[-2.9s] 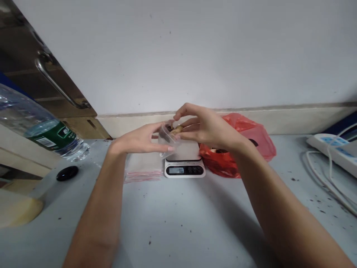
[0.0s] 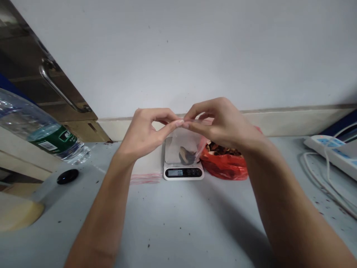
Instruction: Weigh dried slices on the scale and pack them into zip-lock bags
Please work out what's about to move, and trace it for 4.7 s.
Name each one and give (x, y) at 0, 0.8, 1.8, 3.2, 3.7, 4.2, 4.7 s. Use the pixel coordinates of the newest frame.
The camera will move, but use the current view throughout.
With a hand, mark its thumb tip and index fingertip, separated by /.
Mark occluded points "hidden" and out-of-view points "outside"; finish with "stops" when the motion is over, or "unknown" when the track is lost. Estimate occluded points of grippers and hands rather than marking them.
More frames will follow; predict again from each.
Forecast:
clear zip-lock bag: (184, 143) (183, 137) (292, 146) (280, 158) stops
red plastic bag of dried slices: (228, 156) (228, 156) (241, 145) (233, 147) stops
brown and dark dried slices: (187, 156) (177, 145) (280, 138) hidden (265, 144) stops
left hand: (186, 120)/(181, 129) (168, 117)/(164, 126) (239, 165)/(233, 165) (208, 148)/(210, 153) (204, 147)/(206, 154) (203, 147)/(206, 153) (195, 144)/(199, 149)
right hand: (172, 125)/(184, 132) (200, 130)/(211, 132) (290, 157)/(258, 141) unknown

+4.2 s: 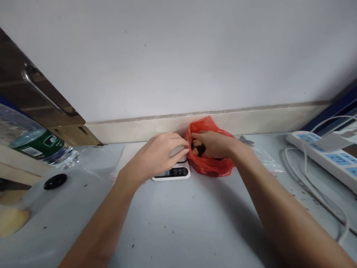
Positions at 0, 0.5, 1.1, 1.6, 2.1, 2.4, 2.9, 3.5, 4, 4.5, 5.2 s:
clear zip-lock bag: hidden hidden hidden hidden (130, 166) (130, 166) (130, 152) (133, 148) (148, 138) (145, 140) (143, 142)
pale cream dried slice: hidden (209, 138) (164, 130) (156, 147) stops
dark dried slice: hidden hidden (175, 131) (164, 145) (166, 143) stops
dark-rimmed brown dried slice: hidden hidden hidden (167, 155) (171, 155) (171, 155) (171, 155) (171, 155) (171, 155) (171, 155) (175, 139)
left hand: (184, 148)/(188, 154) (177, 146)/(182, 149) (150, 155)/(152, 146) (150, 157)/(153, 149) (143, 162)/(145, 155) (127, 174)/(136, 168) (133, 143)/(135, 137) (145, 132)/(140, 117) (159, 155)/(157, 116) (149, 153)/(150, 126) (146, 155)/(147, 129)
right hand: (202, 151)/(194, 154) (213, 146)/(207, 151) (172, 139)/(163, 137) (163, 147)/(157, 151) (168, 136)/(164, 133) (173, 138)/(168, 135) (172, 135)/(163, 133) (148, 132)/(151, 140) (149, 128)/(162, 133) (180, 143)/(171, 137) (172, 140)/(172, 144)

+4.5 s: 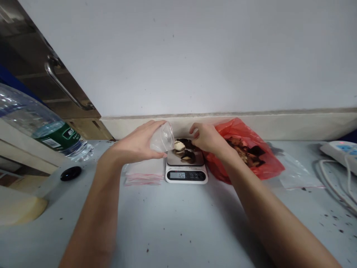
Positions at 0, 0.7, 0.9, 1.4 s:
dark-rimmed brown dried slice: (189, 157) (196, 140) stops
left hand: (167, 153)/(166, 124) (164, 155)/(164, 127) (165, 157)/(165, 129) (164, 160)/(166, 131)
right hand: (197, 144)/(186, 136) (192, 140)/(191, 144) (194, 138)/(193, 141) (192, 139)/(192, 141)

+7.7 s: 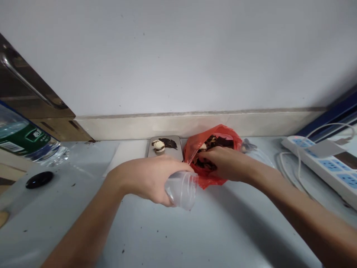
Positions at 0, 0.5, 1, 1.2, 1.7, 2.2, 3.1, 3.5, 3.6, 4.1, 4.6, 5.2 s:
clear zip-lock bag: (181, 190) (186, 195) (186, 194) (185, 190) (134, 153) (132, 152) (134, 154) (138, 152) (140, 150) (143, 144) (136, 146) (143, 142)
pale cream dried slice: (158, 145) (158, 145) (158, 145) (158, 145) (158, 145) (158, 145) (158, 145) (158, 145) (158, 145) (158, 145) (161, 142) (147, 147)
dark dried slice: (169, 143) (169, 143) (169, 143) (169, 143) (169, 143) (169, 143) (169, 144) (171, 146) (171, 140) (142, 147) hidden hidden
small brown dried slice: hidden hidden hidden (214, 150) (172, 147) (170, 154) (169, 153) (172, 149) (172, 142) hidden hidden hidden
left hand: (174, 204)/(191, 190) (175, 211)/(194, 190) (176, 211)/(194, 190) (179, 207)/(198, 185) (137, 169)/(145, 145) (135, 167)/(139, 141) (137, 168)/(142, 145) (142, 167)/(147, 144) (145, 166)/(148, 139) (154, 161)/(153, 139) (139, 160)/(140, 140) (156, 149)/(159, 125)
right hand: (216, 167)/(208, 172) (217, 168)/(216, 171) (211, 166)/(212, 168) (208, 154)/(214, 156) (175, 148)/(172, 148) (170, 136)/(167, 139) (171, 157)/(160, 141) (176, 152)/(169, 148) (173, 148)/(167, 143) (146, 141)/(142, 140) (160, 150)/(151, 145) (139, 130)/(145, 129)

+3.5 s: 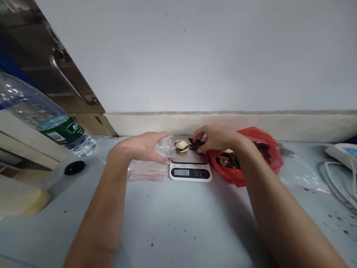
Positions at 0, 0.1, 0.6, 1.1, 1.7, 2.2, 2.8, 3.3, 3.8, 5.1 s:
clear zip-lock bag: (164, 147) (165, 146) (170, 142) (161, 142) (181, 139) (201, 151) hidden (214, 141) (207, 143) (206, 140)
pale cream dried slice: (181, 146) (181, 146) (181, 146) (186, 140) (181, 143) (192, 156) (204, 144) (196, 145) (192, 149) (193, 145)
dark dried slice: (196, 144) (196, 138) (169, 143) hidden hidden (186, 170) (198, 158) (189, 153) (186, 155) (185, 151)
left hand: (170, 163)/(171, 141) (173, 162)/(172, 136) (185, 157)/(179, 136) (166, 155)/(164, 136) (191, 145)/(189, 121) (188, 133)/(188, 129) (194, 127)/(183, 124) (188, 122)/(181, 125) (191, 123)/(181, 128) (184, 117)/(182, 124)
right hand: (202, 151)/(192, 146) (200, 147)/(192, 141) (177, 137)/(172, 136) (186, 148)/(176, 142) (183, 124)/(182, 125) (199, 124)/(211, 124) (210, 117)/(222, 110) (210, 130)/(224, 131) (201, 133)/(215, 133) (199, 127)/(213, 131)

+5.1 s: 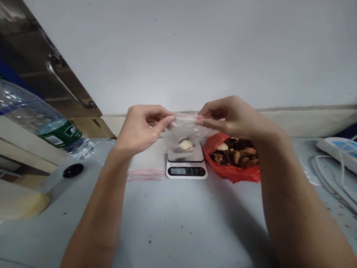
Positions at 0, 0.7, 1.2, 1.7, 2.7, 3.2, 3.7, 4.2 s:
clear zip-lock bag: (185, 136) hidden (304, 154) (310, 160) (310, 160) (310, 160) (310, 160) hidden
red plastic bag of dried slices: (234, 157) (234, 157) (241, 150) (236, 148) (243, 150) (246, 149) (242, 152) (242, 152)
pale cream dried slice: (186, 144) (204, 147) hidden hidden hidden hidden hidden hidden
handful of tan dried slices: hidden hidden hidden hidden hidden (242, 150) (257, 136) (207, 128)
left hand: (176, 117)/(174, 123) (223, 110)/(228, 109) (241, 179)/(238, 171) (233, 172)/(233, 180) (230, 172)/(236, 180) (233, 160)/(245, 170) (205, 139)/(214, 142) (172, 146)/(175, 140)
right hand: (190, 126)/(204, 130) (213, 134)/(205, 136) (282, 166)/(262, 150) (269, 139)/(261, 133) (239, 158)/(226, 142) (244, 153)/(230, 150) (249, 145)/(242, 141) (205, 139)/(195, 133)

